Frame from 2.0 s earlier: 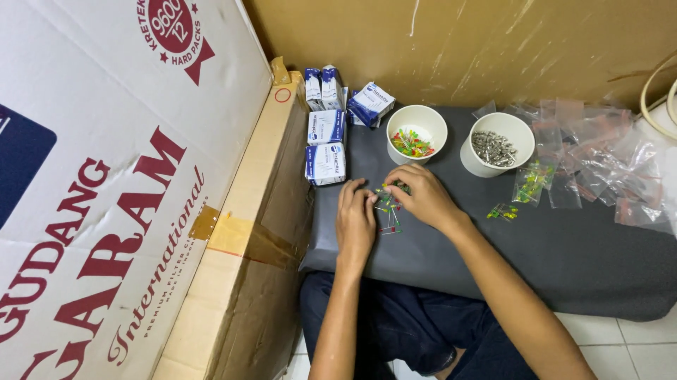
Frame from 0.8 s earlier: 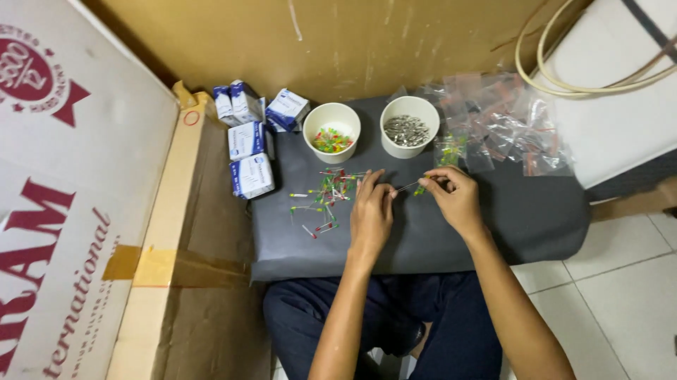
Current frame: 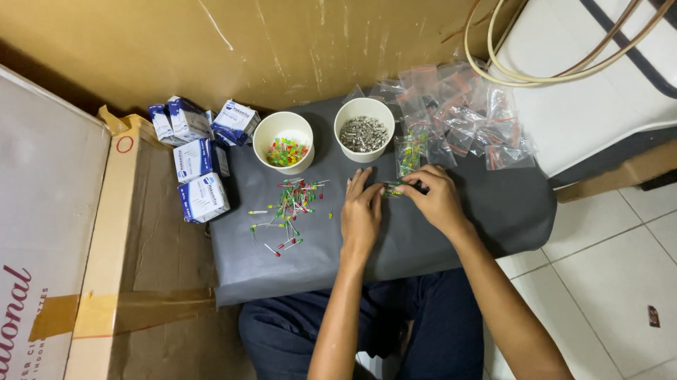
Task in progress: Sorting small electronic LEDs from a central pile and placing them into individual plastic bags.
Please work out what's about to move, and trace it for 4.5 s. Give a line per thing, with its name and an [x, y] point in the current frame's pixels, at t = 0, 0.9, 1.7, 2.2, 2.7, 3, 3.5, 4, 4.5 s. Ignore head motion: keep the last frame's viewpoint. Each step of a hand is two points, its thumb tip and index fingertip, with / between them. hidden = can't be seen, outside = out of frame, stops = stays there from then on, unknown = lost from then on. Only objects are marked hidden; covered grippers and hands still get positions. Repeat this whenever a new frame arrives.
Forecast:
yellow LED: hidden hidden hidden hidden hidden [260, 220] [275, 212] [306, 214] [382, 199]
left hand: [383, 190]/[383, 187] [345, 202]/[344, 196] [243, 237]/[244, 227] [253, 232]/[248, 224] [255, 230]/[254, 221] [259, 228]/[252, 228] [270, 219]/[264, 224] [283, 220]/[275, 225] [345, 208]/[339, 208]
right hand: [398, 187]/[404, 181] [369, 191]/[366, 185] [261, 230]/[254, 223] [262, 219]/[262, 219] [263, 213]/[260, 211] [263, 214]/[256, 214] [280, 208]/[277, 206] [316, 211]/[313, 205] [388, 199]/[388, 194]

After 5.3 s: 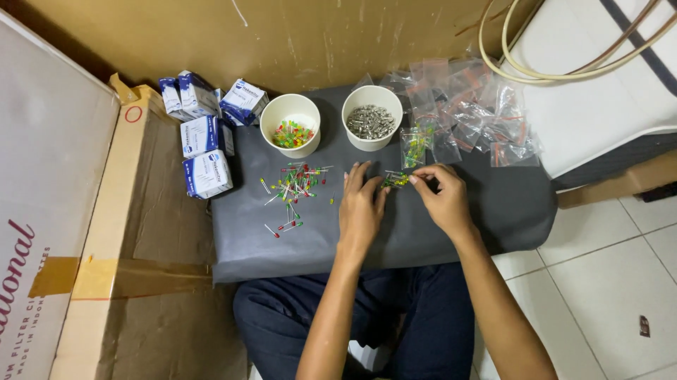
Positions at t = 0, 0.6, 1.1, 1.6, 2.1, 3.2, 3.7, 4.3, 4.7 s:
yellow LED: hidden hidden hidden hidden hidden hidden [292, 189] [295, 191] [318, 193]
left hand: [389, 190]/[381, 181] [390, 192]/[385, 178] [335, 196]/[328, 184] [275, 206]/[270, 196] [273, 201]/[270, 199] [258, 204]/[265, 195] [261, 202]/[260, 198] [272, 206]/[271, 203] [273, 204]/[273, 200]
right hand: [412, 178]/[415, 174] [413, 182]/[411, 174] [362, 185]/[358, 177] [294, 203]/[286, 192] [293, 196]/[287, 192] [287, 195]/[288, 193] [297, 187]/[293, 184] [301, 190]/[298, 186] [323, 194]/[320, 189]

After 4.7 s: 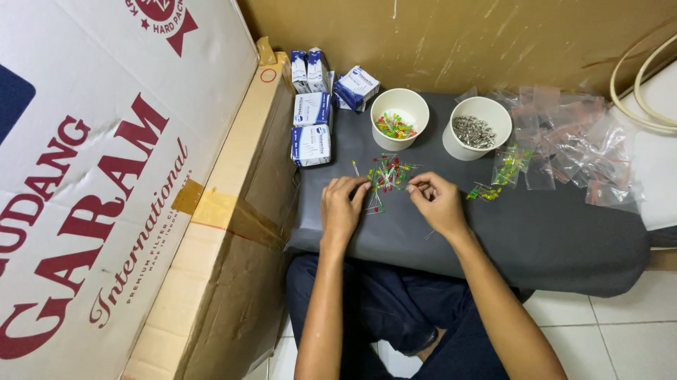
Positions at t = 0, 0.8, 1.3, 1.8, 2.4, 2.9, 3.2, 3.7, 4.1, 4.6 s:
yellow LED: [407, 188] [504, 194] [503, 188] [500, 192] hidden hidden hidden hidden hidden hidden
yellow LED: [369, 184] [482, 191] [487, 189] [489, 192] hidden hidden hidden hidden hidden hidden
left hand: [369, 186]/[369, 183] [479, 194]/[479, 190] [483, 192]/[480, 188] [492, 196]/[484, 190] [455, 168]/[455, 173] [376, 172]/[377, 178] [366, 181]/[366, 182] [366, 184]/[365, 178] [370, 187]/[369, 178] [373, 185]/[372, 175]
right hand: [412, 190]/[410, 184] [511, 199]/[513, 194] [510, 192]/[509, 185] [504, 193]/[502, 187] [513, 187]/[505, 187] [460, 209]/[459, 205] [403, 230]/[401, 207] [374, 186]/[374, 171] [381, 179]/[378, 176] [383, 181]/[382, 178]

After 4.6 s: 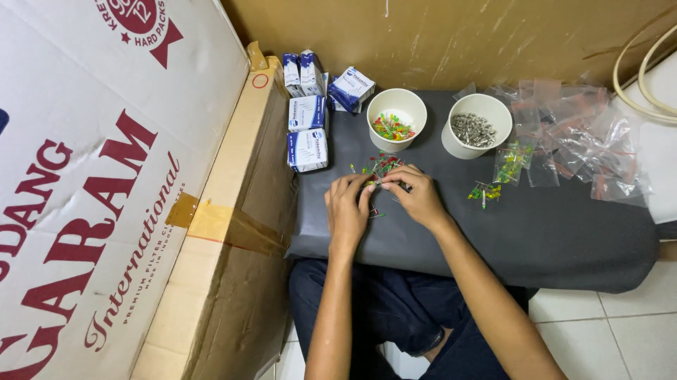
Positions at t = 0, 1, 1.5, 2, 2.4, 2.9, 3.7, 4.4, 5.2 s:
yellow LED: [379, 185] [386, 177] [403, 172] [511, 177] [506, 183] [511, 183] hidden hidden hidden
green LED: hidden [370, 183] [372, 181] [468, 189] [490, 191] [484, 195] hidden hidden hidden
left hand: [374, 188]/[372, 179] [368, 186]/[368, 189] [369, 185]/[369, 185] [461, 198]/[460, 196] [487, 195]/[485, 192] [480, 197]/[482, 188] [395, 197]/[393, 184] [363, 192]/[368, 181] [368, 191]/[369, 180]
right hand: [384, 184]/[382, 181] [388, 178]/[387, 173] [405, 172]/[407, 169] [515, 175]/[519, 173] [508, 182]/[513, 179] [516, 181]/[516, 178] [438, 185]/[436, 176] [375, 187]/[371, 182] [378, 184]/[372, 182]

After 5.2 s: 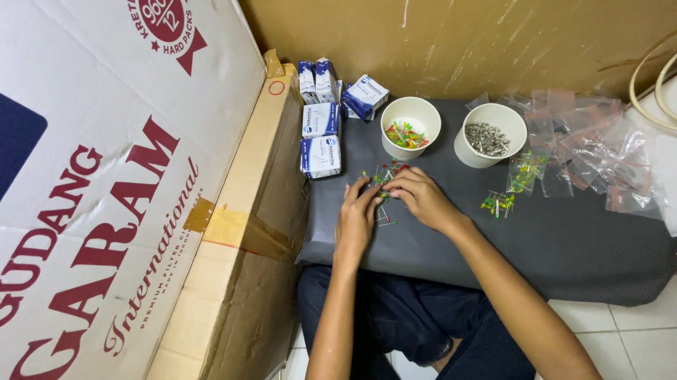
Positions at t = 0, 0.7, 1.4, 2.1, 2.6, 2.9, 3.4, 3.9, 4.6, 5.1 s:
green LED: hidden hidden [401, 183] [464, 196] [516, 195] [518, 193] hidden hidden hidden hidden
left hand: [381, 198]/[381, 187] [382, 197]/[385, 193] [382, 198]/[384, 193] [441, 207]/[443, 199] [501, 208]/[500, 202] [512, 209]/[504, 192] [505, 213]/[501, 198] [491, 214]/[489, 203] [375, 195]/[374, 187] [371, 194]/[372, 190]
right hand: [391, 192]/[385, 189] [389, 193]/[385, 192] [405, 183]/[401, 177] [471, 193]/[475, 186] [521, 193]/[525, 189] [523, 190]/[524, 183] [535, 187]/[533, 185] [519, 191]/[519, 187] [406, 198]/[404, 190] [402, 185]/[401, 183]

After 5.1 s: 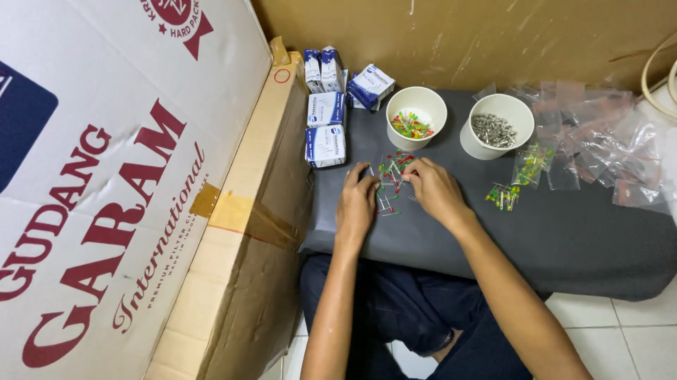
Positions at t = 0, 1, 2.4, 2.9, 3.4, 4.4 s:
green LED: hidden [395, 180] [516, 194] [519, 194] [520, 192] hidden
left hand: [377, 186]/[379, 182] [380, 186]/[377, 186] [501, 197]/[494, 196] [506, 201]/[492, 201] [497, 199]/[491, 199] [386, 178]/[389, 167]
right hand: [408, 177]/[407, 175] [398, 178]/[398, 176] [517, 196]/[523, 191] [525, 194]/[525, 192] [525, 194]/[526, 190] [409, 185]/[401, 176]

